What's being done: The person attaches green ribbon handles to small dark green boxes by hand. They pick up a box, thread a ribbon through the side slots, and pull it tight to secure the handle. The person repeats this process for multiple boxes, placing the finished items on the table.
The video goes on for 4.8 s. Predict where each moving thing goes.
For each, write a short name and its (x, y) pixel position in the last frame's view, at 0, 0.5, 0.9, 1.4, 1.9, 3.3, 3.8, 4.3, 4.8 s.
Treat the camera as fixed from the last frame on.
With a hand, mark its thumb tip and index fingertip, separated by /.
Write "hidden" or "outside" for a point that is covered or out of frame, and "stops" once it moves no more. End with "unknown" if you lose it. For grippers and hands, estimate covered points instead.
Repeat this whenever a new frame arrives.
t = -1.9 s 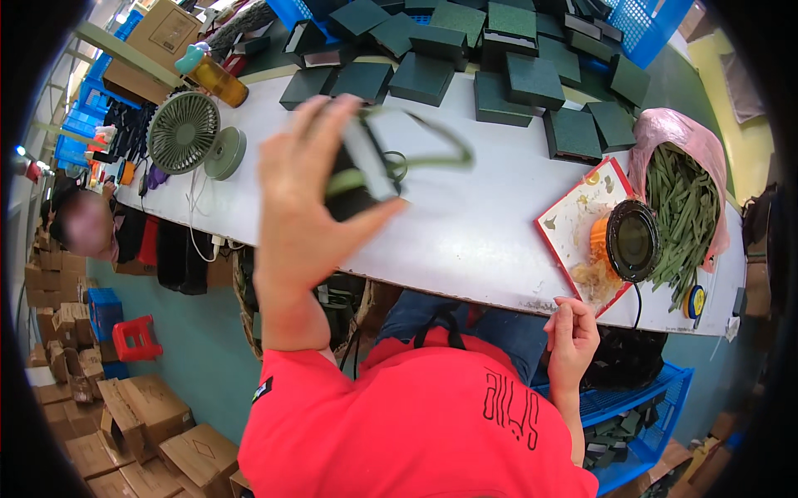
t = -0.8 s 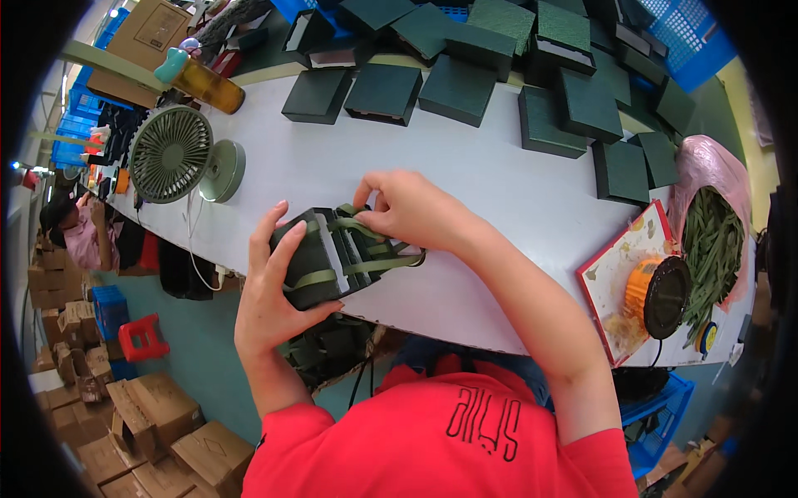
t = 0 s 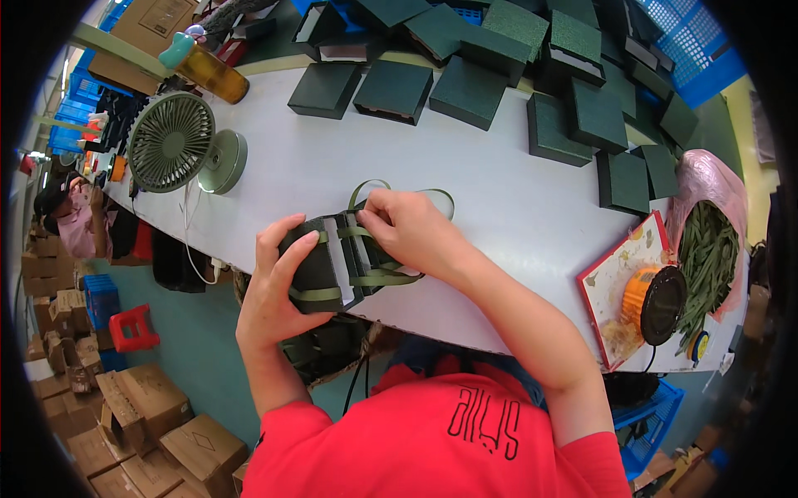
stack of dark green boxes with ribbon handles: (334, 259) (344, 253) (346, 252) (346, 250) (344, 231) hidden hidden hidden hidden
small dark green box: (622, 182) (622, 182) (622, 182) (622, 182) (622, 182) (622, 182) (580, 167) (499, 257) (488, 234)
small dark green box: (597, 116) (597, 116) (597, 116) (597, 116) (597, 116) (597, 116) (534, 104) (460, 194) (437, 178)
small dark green box: (556, 132) (556, 132) (556, 132) (556, 132) (556, 132) (556, 132) (502, 138) (433, 233) (416, 225)
left hand: (330, 300)/(317, 234) (338, 295)/(318, 223) (339, 295)/(321, 222) (340, 292)/(322, 215) (343, 275)/(312, 192) (603, 210)/(637, 180) (566, 191)/(589, 151) (477, 275)/(509, 241) (474, 265)/(488, 218)
right hand: (363, 212)/(374, 219) (409, 176)/(407, 183) (400, 210)/(405, 212) (391, 231)/(397, 233) (456, 206)/(449, 200) (512, 381)/(510, 381) (582, 393)/(580, 384) (651, 375)/(646, 376) (677, 341)/(673, 347)

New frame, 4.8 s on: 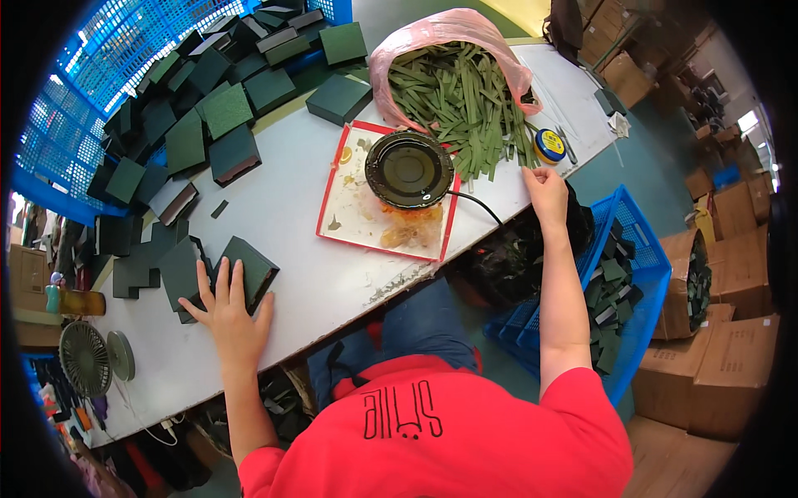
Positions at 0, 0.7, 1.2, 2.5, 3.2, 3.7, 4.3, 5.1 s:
small dark green box: (246, 273) (255, 267) (260, 299) (285, 274) (287, 273) (324, 301) (333, 307) (333, 304)
green ribbon strip: hidden (513, 151) (522, 167) (454, 213) (455, 214) (370, 314) (374, 315) hidden
left hand: (262, 298)/(234, 264) (283, 286)/(256, 245) (279, 342)/(260, 270) (309, 303)/(265, 243) (309, 302)/(266, 241) (346, 339)/(317, 246) (347, 340)/(332, 259) (351, 334)/(327, 256)
right hand: (526, 167)/(535, 175) (517, 175)/(513, 165) (518, 174)/(517, 169) (447, 203)/(447, 213) (454, 205)/(456, 215) (364, 320)/(373, 326) (356, 329)/(375, 336) (355, 312)/(363, 324)

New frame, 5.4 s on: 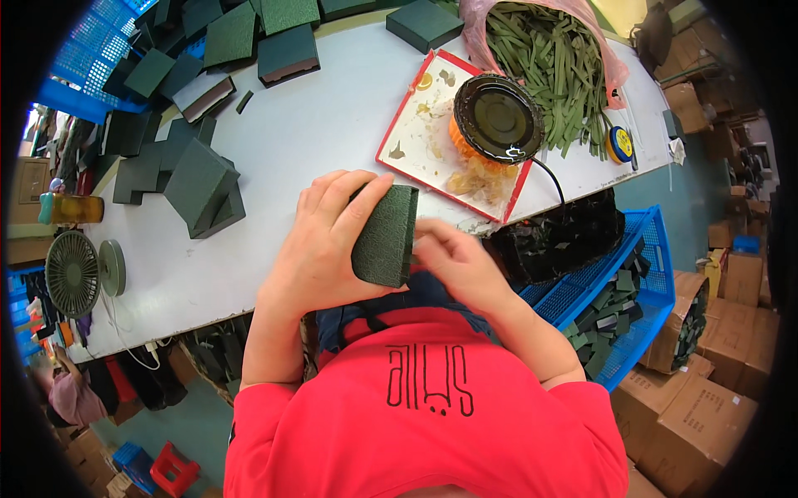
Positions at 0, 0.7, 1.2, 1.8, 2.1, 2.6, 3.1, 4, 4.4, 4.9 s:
small dark green box: (383, 235) (377, 238) (348, 241) (378, 245) (376, 246) (376, 247) (394, 259) (390, 261) (394, 265) (302, 218)
green ribbon strip: hidden (444, 246) (460, 234) (466, 252) (465, 250) (467, 251) (448, 299) (438, 296) (430, 294) (375, 173)
left hand: (393, 275)/(390, 181) (389, 287)/(374, 180) (364, 287)/(343, 191) (386, 292)/(379, 194) (387, 292)/(378, 195) (387, 292)/(378, 198) (401, 302)/(407, 201) (394, 305)/(405, 213) (396, 300)/(410, 216) (322, 252)/(303, 182)
right hand: (418, 239)/(409, 246) (486, 227)/(463, 217) (542, 207)/(531, 195) (520, 171)/(512, 179) (516, 167)/(511, 180) (518, 171)/(516, 183) (436, 242)/(440, 247) (423, 241)/(429, 261) (419, 240)/(426, 265) (556, 175)/(556, 169)

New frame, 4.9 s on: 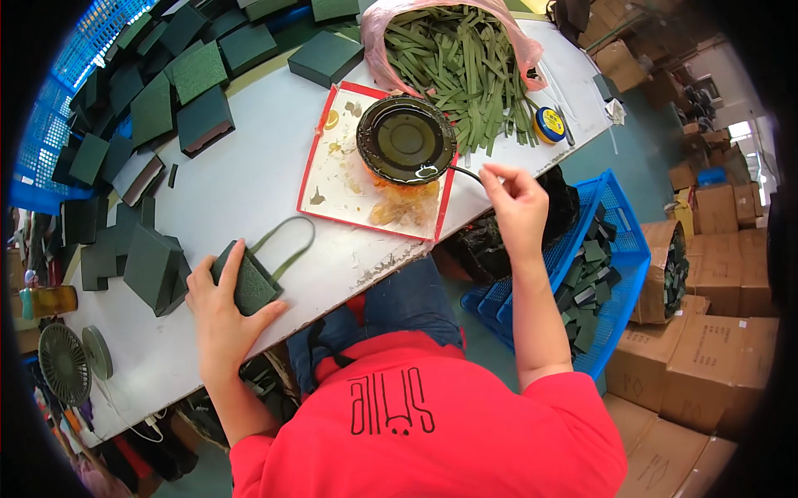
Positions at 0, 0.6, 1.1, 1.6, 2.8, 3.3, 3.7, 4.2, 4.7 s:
small dark green box: (247, 279) (232, 260) (268, 269) (271, 269) (267, 271) (309, 289) (314, 292) (323, 295) (312, 284)
green ribbon strip: (303, 220) (186, 243) (280, 288) (278, 278) (274, 281) (302, 306) (306, 308) (321, 315) (306, 305)
green ribbon strip: hidden hidden (505, 130) (452, 205) (430, 205) (396, 262) (385, 267) (387, 267) (358, 299)
left hand: (273, 306)/(240, 246) (220, 287)/(213, 305) (288, 307)/(284, 259) (292, 302)/(273, 240) (288, 302)/(270, 238) (332, 329)/(307, 234) (333, 333)/(313, 237) (334, 324)/(328, 252) (333, 319)/(305, 233)
right hand: (482, 177)/(482, 170) (478, 147)/(480, 141) (511, 136)/(505, 133) (457, 199)/(451, 202) (431, 194)/(431, 206) (346, 307)/(360, 311) (343, 314)/(361, 318) (347, 313)/(365, 322) (359, 333)/(353, 345)

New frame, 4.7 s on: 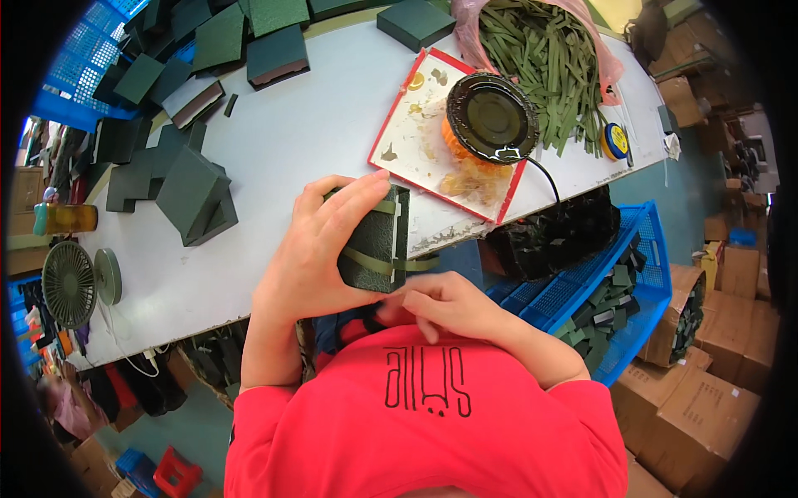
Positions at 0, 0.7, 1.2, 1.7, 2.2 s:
small dark green box: (374, 239) (348, 239) (383, 254) stops
green ribbon strip: (363, 259) (338, 258) (375, 275) stops
green ribbon strip: (420, 264) (453, 238) (420, 270) (419, 281) (448, 267)
left hand: (383, 280)/(384, 183) (364, 283)/(355, 187) (388, 291)/(403, 204) (386, 296)/(405, 208) (392, 296)/(398, 201)
right hand: (405, 300)/(394, 311) (537, 222)/(512, 216) (422, 278)/(428, 270) (420, 262)/(427, 274) (468, 251)/(443, 244)

